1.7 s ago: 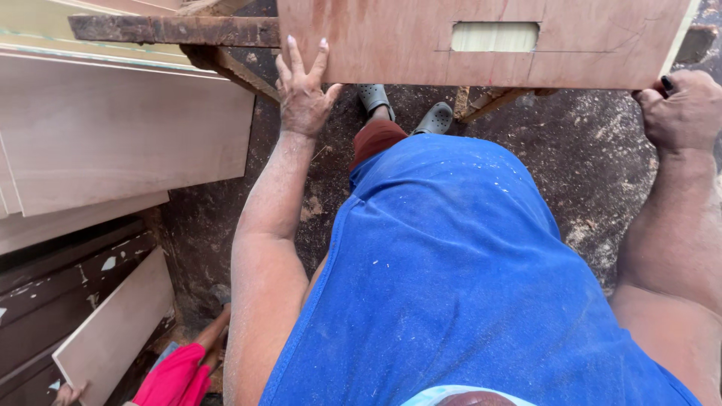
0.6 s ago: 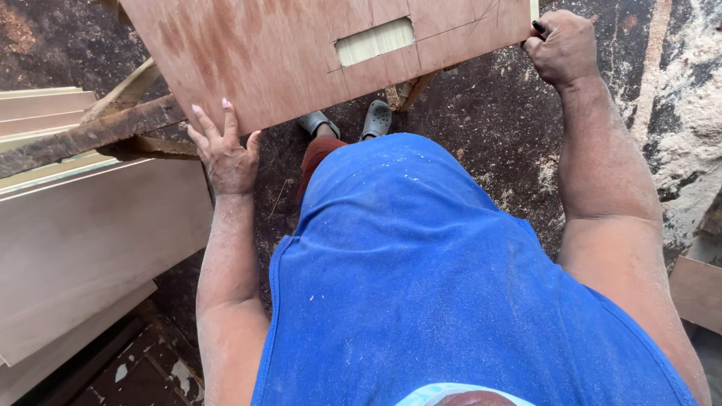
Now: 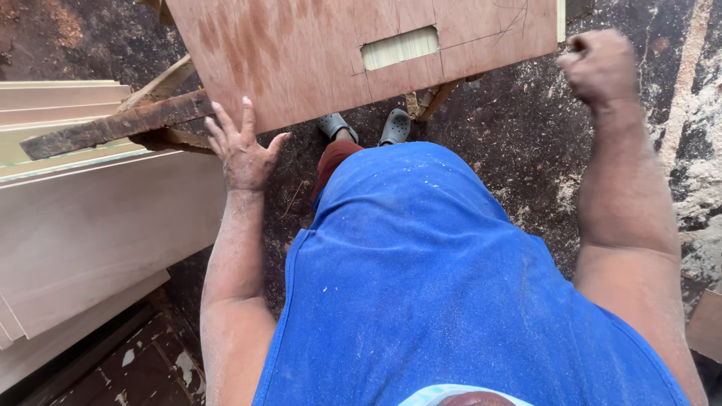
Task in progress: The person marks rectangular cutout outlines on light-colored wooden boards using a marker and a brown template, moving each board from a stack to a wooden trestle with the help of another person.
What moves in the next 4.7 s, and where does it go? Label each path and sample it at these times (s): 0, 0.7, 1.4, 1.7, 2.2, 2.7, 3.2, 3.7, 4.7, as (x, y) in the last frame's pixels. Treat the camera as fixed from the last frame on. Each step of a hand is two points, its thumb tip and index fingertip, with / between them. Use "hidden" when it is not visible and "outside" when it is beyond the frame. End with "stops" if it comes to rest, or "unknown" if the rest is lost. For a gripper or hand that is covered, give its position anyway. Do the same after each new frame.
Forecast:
brown plywood template with slot: (361, 34) (357, 13) (357, 13) (357, 13) (357, 13) outside outside (132, 79) (110, 70)
marker pen with black cap: (575, 45) (385, 69) (411, 46) (365, 31) (439, 39) (551, 68) (603, 61) (615, 43) (572, 73)
light wooden board: (399, 47) (399, 47) (399, 47) (399, 47) (399, 47) (399, 47) (399, 47) outside (407, 4)
left hand: (288, 132)/(242, 96) (345, 45)/(330, 8) (349, 48)/(335, 9) (346, 48)/(334, 11) (346, 52)/(331, 12) (234, 120)/(235, 118) (198, 162)/(200, 148) (218, 173)/(231, 180) (300, 142)/(301, 105)
right hand: (574, 57)/(575, 57) (380, 75)/(374, 63) (413, 48)/(429, 61) (355, 37)/(367, 52) (438, 24)/(429, 33) (538, 68)/(540, 64) (594, 45)/(589, 47) (604, 45)/(603, 46) (561, 68)/(549, 84)

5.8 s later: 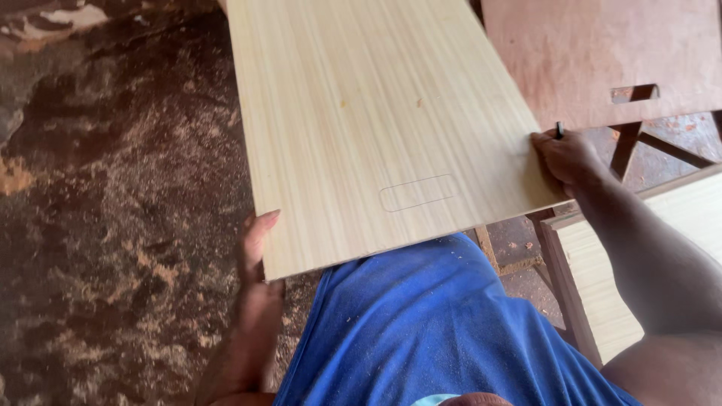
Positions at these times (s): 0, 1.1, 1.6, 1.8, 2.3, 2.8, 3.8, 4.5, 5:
brown plywood template with slot: (604, 51) (604, 51) (604, 51) (604, 51) outside (711, 90) (628, 167) (628, 169) (593, 202)
marker pen with black cap: (560, 133) (464, 47) (486, 139) (523, 188) (536, 288) (527, 328) (624, 321) (628, 315) (620, 314)
light wooden board: (378, 118) (335, 34) (473, 20) stops
left hand: (271, 216)/(287, 201) (239, 80)/(257, 82) (348, 64)/(346, 68) (475, 89)/(468, 91) (562, 51)/(557, 51) (617, 118)/(622, 99) (548, 126)/(552, 85) (544, 130)/(564, 93) (536, 127)/(561, 98)
right hand: (538, 135)/(536, 148) (447, 29)/(449, 42) (474, 119)/(465, 125) (511, 168)/(503, 176) (530, 275)/(522, 280) (524, 319)/(515, 320) (620, 322)/(633, 313) (625, 314)/(639, 310) (614, 311)/(618, 320)

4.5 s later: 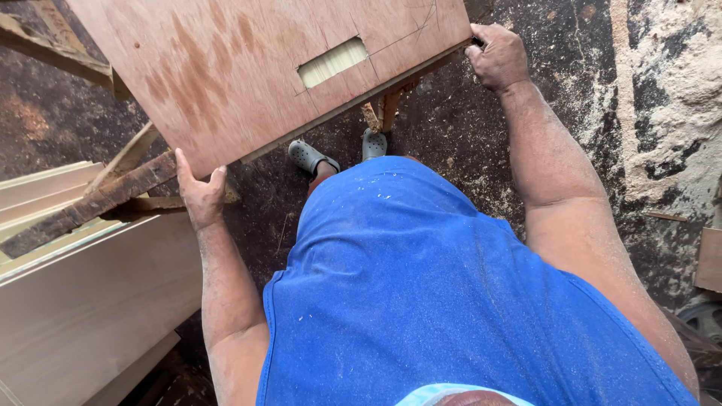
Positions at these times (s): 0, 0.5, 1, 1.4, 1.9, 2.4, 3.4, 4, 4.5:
brown plywood template with slot: (271, 45) (317, 81) (312, 72) (307, 81) (285, 70) (290, 72) (282, 63) stops
marker pen with black cap: (477, 42) (477, 43) (470, 37) (462, 44) (474, 38) (472, 30) (373, 85) (338, 91) (345, 68)
left hand: (222, 170)/(175, 150) (221, 176)/(182, 150) (238, 172)/(191, 149) (240, 177)/(207, 143) (246, 171)/(220, 135) (248, 170)/(221, 136) (258, 103)/(253, 73) (272, 91)/(261, 60) (275, 94)/(269, 58)
right hand: (474, 46)/(471, 25) (471, 52)/(485, 45) (471, 44)/(475, 41) (458, 49)/(470, 47) (469, 42)/(475, 46) (465, 42)/(470, 42) (370, 83)/(368, 87) (332, 98)/(326, 89) (344, 72)/(362, 79)

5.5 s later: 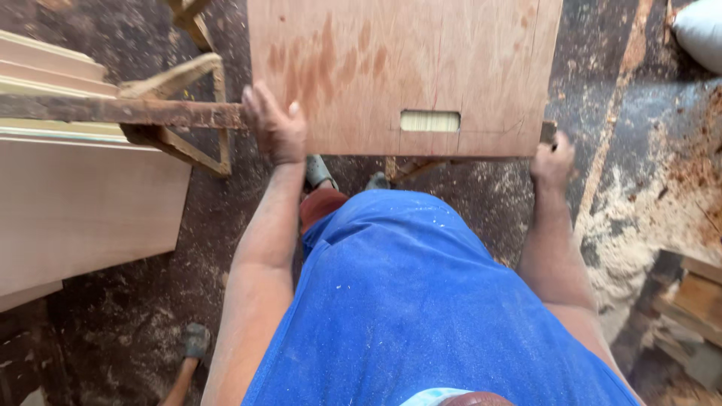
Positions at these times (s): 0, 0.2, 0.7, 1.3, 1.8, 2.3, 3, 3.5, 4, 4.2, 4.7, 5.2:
brown plywood template with slot: (400, 56) (401, 32) (345, 8) (199, 50) (153, 2) stops
marker pen with black cap: (554, 144) (540, 151) (552, 178) (564, 222) (601, 144) (584, 163) (580, 143) (463, 125) (166, 178) (102, 157) (95, 125) (91, 130)
light wooden board with yellow stain: (430, 121) (430, 121) (430, 121) (430, 121) (493, 100) (457, 110) (443, 82) (291, 131) (131, 226) (98, 224) (102, 209) (131, 204)
left hand: (300, 102)/(266, 77) (275, 103)/(258, 98) (240, 131)/(248, 123) (233, 157)/(232, 155) (388, 103)/(360, 73) (370, 120)/(340, 99) (340, 172)/(328, 140) (200, 359)/(192, 317) outside/(86, 404) outside/(62, 385) (6, 371)/(35, 350) (13, 323)/(35, 311)
right hand: (542, 147)/(549, 134) (529, 147)/(538, 137) (556, 163)/(542, 173) (573, 200)/(567, 202) (594, 136)/(606, 129) (579, 147)/(592, 140) (560, 126)/(554, 126) (437, 125)/(438, 126) (153, 192)/(179, 191) (100, 175)/(127, 174) (102, 145)/(123, 145) (97, 142)/(116, 144)

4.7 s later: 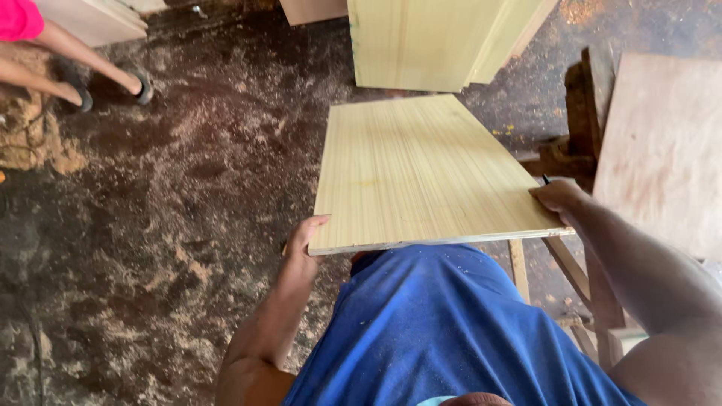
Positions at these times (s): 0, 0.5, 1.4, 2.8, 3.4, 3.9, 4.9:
brown plywood template with slot: (671, 152) (671, 152) (671, 152) outside (711, 250) (663, 264) (669, 262)
marker pen with black cap: (546, 180) (515, 160) (580, 310) outside (693, 395) (681, 395) (684, 400)
light wooden board with yellow stain: (412, 164) (407, 167) (355, 6) stops
left hand: (321, 217)/(332, 217) (323, 174)/(329, 177) (500, 196)/(492, 191) (637, 224)/(645, 197) (614, 221)/(638, 172) (588, 228)/(632, 190) (599, 231)/(642, 206)
right hand: (530, 188)/(535, 200) (508, 168)/(512, 180) (569, 306)/(567, 305) (598, 399)/(596, 393) (693, 402)/(705, 389) (679, 396)/(681, 395) (678, 398)/(683, 391)

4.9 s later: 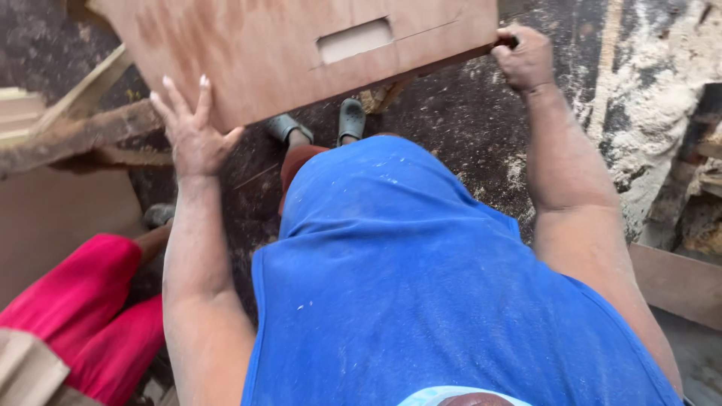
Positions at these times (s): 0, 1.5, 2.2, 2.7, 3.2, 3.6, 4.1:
brown plywood template with slot: (305, 34) (309, 48) (312, 20) stops
marker pen with black cap: (508, 42) (498, 33) (534, 19) (358, 76) (376, 61) (379, 51) (333, 40)
left hand: (245, 136)/(207, 81) (240, 137)/(209, 99) (242, 147)/(199, 101) (288, 55)/(291, 11) (298, 58)/(300, 12) (297, 60)/(305, 10) (307, 60)/(308, 16)
right hand: (502, 49)/(497, 38) (500, 35)/(502, 44) (518, 21)/(517, 30) (354, 84)/(343, 74) (371, 70)/(365, 58) (377, 54)/(394, 62) (318, 44)/(326, 56)

